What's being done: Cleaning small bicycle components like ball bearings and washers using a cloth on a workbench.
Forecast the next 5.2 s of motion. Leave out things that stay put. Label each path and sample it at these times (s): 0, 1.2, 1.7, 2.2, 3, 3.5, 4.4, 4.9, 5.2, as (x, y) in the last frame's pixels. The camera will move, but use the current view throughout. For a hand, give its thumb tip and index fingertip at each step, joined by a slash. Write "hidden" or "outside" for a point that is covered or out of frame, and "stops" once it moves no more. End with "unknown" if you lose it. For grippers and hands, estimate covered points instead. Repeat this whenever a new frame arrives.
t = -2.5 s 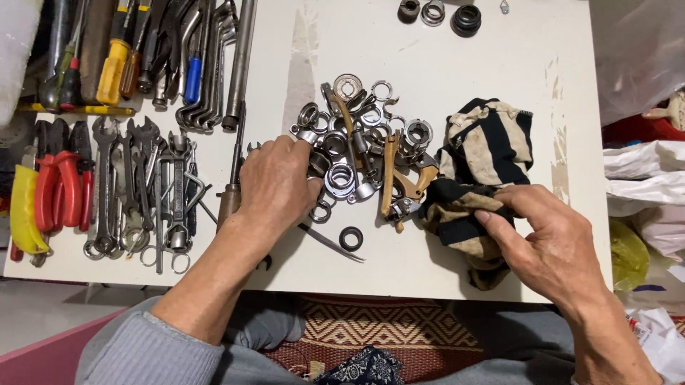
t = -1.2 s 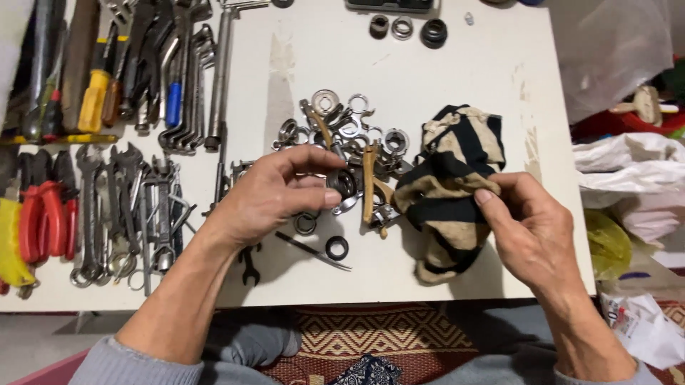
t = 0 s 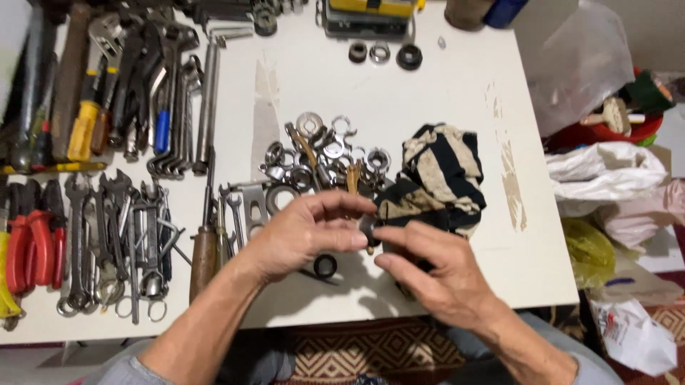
round metal bearing cup: (369, 229) (377, 235) (365, 229) (363, 234) (363, 238) (364, 242) (368, 250) (368, 256) (366, 256)
ball bearing retainer ring: hidden (387, 238) (408, 220) (407, 224) (403, 227) (403, 227) (401, 228) (403, 223) (395, 230)
left hand: (361, 244)/(376, 208) (359, 238)/(369, 211) (344, 216)/(369, 212) (345, 213)/(372, 230) (347, 214)/(369, 243) (349, 216)/(371, 242) (351, 223)/(381, 230) (356, 235)/(376, 246) (357, 235)/(377, 249)
right hand: (385, 261)/(373, 238) (399, 252)/(393, 247) (426, 217)/(410, 216) (424, 218)/(408, 219) (422, 220)/(408, 222) (422, 221)/(407, 222) (420, 222)/(408, 222) (419, 222)/(407, 221) (412, 237)/(401, 229)

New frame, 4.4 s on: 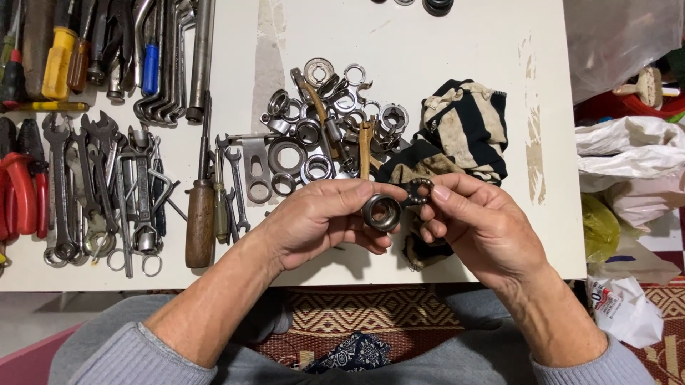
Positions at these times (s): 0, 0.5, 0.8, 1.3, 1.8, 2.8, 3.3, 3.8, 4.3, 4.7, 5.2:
ball bearing retainer ring: (418, 191) (421, 186) (412, 194) (400, 207) (378, 213) (383, 210) (387, 216) (386, 213) (385, 212) stops
left hand: (366, 182)/(396, 192) (368, 196)/(386, 209) (369, 196)/(388, 213) (367, 195)/(389, 206) (363, 196)/(385, 203) (365, 196)/(388, 195) (370, 204)/(390, 203) (380, 226)/(388, 193) (377, 231)/(391, 206) (381, 227)/(392, 204) (365, 201)/(383, 189)
right hand: (440, 186)/(426, 186) (439, 186)/(426, 184) (430, 201)/(418, 192) (419, 219)/(407, 205) (390, 234)/(382, 220) (402, 227)/(399, 200) (392, 231)/(391, 211) (397, 222)/(395, 209) (393, 229)/(383, 205) (397, 224)/(386, 205) (437, 193)/(437, 177)

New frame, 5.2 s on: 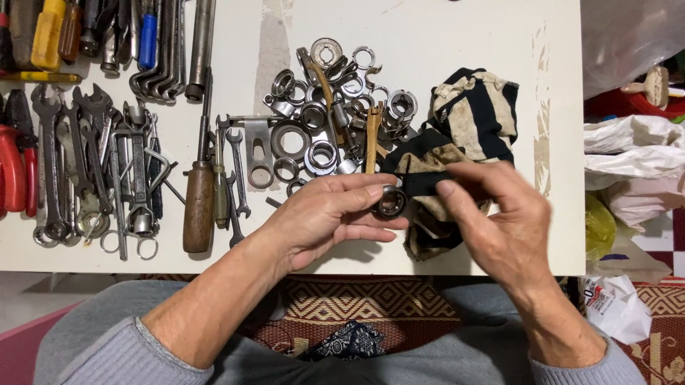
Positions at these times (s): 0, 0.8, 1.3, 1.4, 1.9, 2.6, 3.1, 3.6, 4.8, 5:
black and beige striped cloth: (428, 190) (406, 204) (425, 210) (428, 204) (407, 224) (424, 227) (419, 230) (421, 227) (422, 229) (425, 239)
round metal bearing cup: (390, 202) (395, 194) (400, 189) (398, 186) hidden hidden (397, 197) stops
left hand: (374, 194)/(391, 182) (396, 200)/(385, 164) (402, 216)/(392, 174) (403, 215)/(392, 174) (401, 212)/(390, 179) (403, 221)/(400, 179) (396, 217)/(398, 187) (401, 221)/(398, 194) (403, 223)/(398, 203) (399, 216)/(399, 189)
right hand: (448, 189)/(449, 173) (419, 208)/(414, 178) (442, 180)/(435, 161) (441, 183)/(434, 159) (405, 209)/(407, 165) (417, 208)/(416, 174) (428, 195)/(412, 175) (431, 202)/(418, 176) (427, 200)/(416, 182) (428, 190)/(412, 179)

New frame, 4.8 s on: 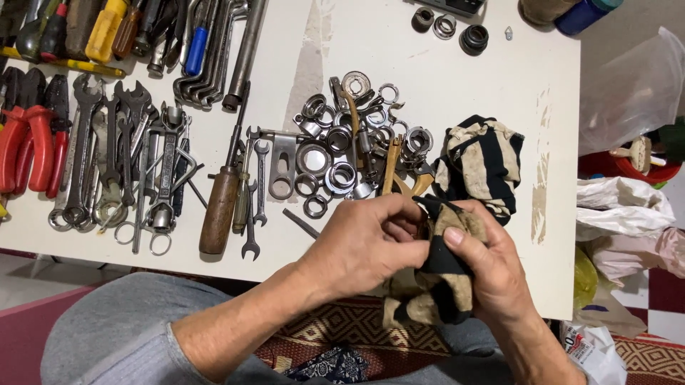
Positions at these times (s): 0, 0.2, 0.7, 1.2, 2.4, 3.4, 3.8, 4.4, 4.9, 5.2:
black and beige striped cloth: (439, 262) (438, 273) (439, 265) (440, 257) (438, 251) (434, 257) (451, 225) (428, 239) stops
round metal bearing cup: (424, 229) (421, 233) (423, 228) (427, 225) (427, 226) (423, 230) (378, 169) (336, 105) (338, 108) (344, 111)
tan brake lever with metal clamp: (391, 165) (391, 165) (391, 165) (391, 165) (391, 165) (391, 165) (391, 165) (402, 173) (435, 152) (459, 150)
left hand: (428, 255)/(422, 234) (426, 248)/(427, 222) (418, 243)/(426, 214) (423, 249)/(426, 226) (428, 248)/(426, 217) (425, 256)/(426, 221) (391, 184)/(375, 161) (335, 118)/(334, 100) (337, 124)/(337, 105) (342, 125)/(341, 106)
right hand: (450, 236)/(439, 216) (450, 226)/(432, 212) (452, 229)/(444, 224) (452, 239)/(446, 216) (456, 232)/(452, 216) (458, 218)/(451, 224) (434, 216)/(462, 188) (389, 184)/(424, 189) (444, 171)/(444, 178) (480, 173)/(478, 169)

